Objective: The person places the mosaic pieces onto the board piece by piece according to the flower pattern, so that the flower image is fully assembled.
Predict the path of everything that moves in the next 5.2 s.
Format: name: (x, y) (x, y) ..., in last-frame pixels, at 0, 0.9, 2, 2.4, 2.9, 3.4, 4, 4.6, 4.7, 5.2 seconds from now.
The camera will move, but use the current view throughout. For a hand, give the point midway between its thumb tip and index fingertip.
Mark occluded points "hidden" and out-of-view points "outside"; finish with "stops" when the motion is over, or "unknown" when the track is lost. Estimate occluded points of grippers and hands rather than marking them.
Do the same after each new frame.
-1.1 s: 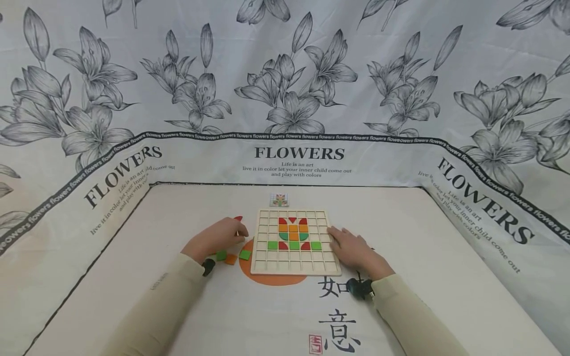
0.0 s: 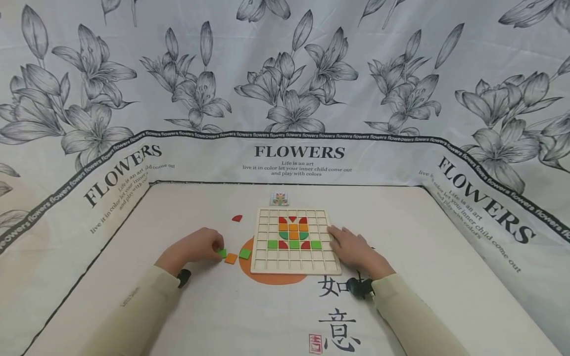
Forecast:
green square tile: (222, 254) (258, 245) (295, 253) stops
orange square tile: (231, 258) (231, 258) (231, 258) (231, 258) (231, 258) (231, 258) (231, 258) (230, 257) (233, 255) (265, 250)
left hand: (232, 255) (270, 247) (304, 256) (306, 256) (306, 256) (286, 247) (247, 257) (242, 258) (246, 256) (279, 252)

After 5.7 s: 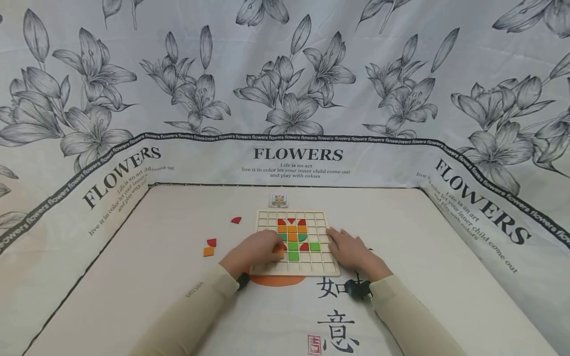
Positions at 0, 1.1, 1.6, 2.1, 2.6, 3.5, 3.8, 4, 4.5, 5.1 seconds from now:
orange square tile: (208, 251) (208, 251) (209, 251) (209, 250) (210, 250) (223, 243) (239, 238) (249, 239) (276, 244) (299, 250)
left hand: (291, 255) (281, 255) (253, 250) (230, 250) (220, 252) (235, 246) (250, 241) (261, 242) (288, 247) (308, 254)

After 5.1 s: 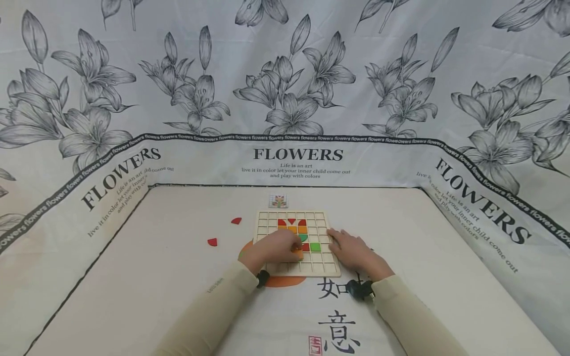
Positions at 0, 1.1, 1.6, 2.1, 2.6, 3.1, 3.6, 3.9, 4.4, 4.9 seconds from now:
red quarter-circle tile: (213, 242) (213, 242) (213, 242) (213, 242) (213, 242) (214, 241) (215, 243) (215, 243) (218, 245) (225, 242)
left hand: (309, 255) (316, 259) (313, 258) (272, 237) (230, 235) (223, 240) (223, 243) (223, 243) (228, 243) (237, 241)

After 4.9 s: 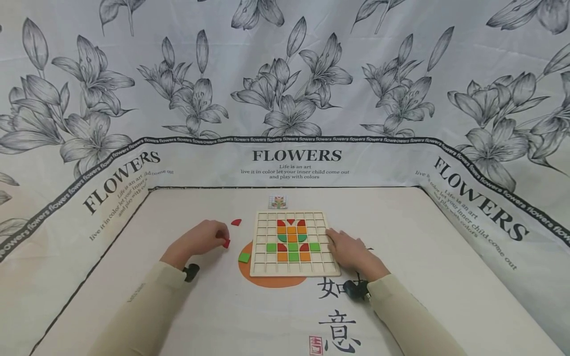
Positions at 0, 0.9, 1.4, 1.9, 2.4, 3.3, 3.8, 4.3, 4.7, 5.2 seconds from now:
red quarter-circle tile: (225, 243) (261, 248) (269, 254) stops
red quarter-circle tile: (236, 222) (236, 222) (236, 222) (236, 222) (236, 222) hidden hidden (238, 221) (243, 222) (269, 223)
left hand: (237, 242) (275, 246) (280, 251) (281, 256) (282, 258) (257, 224) (247, 221) (247, 223) (253, 220) (279, 224)

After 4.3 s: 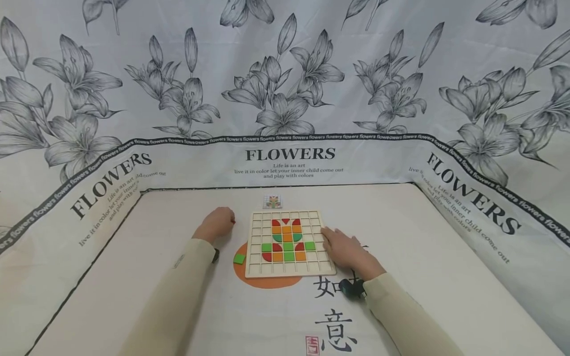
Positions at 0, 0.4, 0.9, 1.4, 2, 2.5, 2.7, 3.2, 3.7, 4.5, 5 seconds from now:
red quarter-circle tile: (232, 222) (237, 222) (264, 224) (282, 225) (297, 240) (313, 253) hidden hidden hidden hidden (311, 255)
left hand: (242, 223) (248, 221) (274, 224) (292, 228) (308, 242) (322, 253) (324, 254) (324, 258) (323, 258) (322, 258) (307, 242)

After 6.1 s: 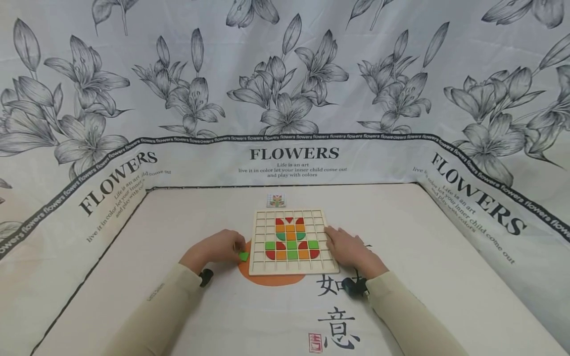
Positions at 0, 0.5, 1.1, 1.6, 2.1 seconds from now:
green square tile: (244, 256) (263, 256) (287, 263) (293, 264) hidden
left hand: (253, 258) (274, 258) (296, 265) (302, 268) unknown

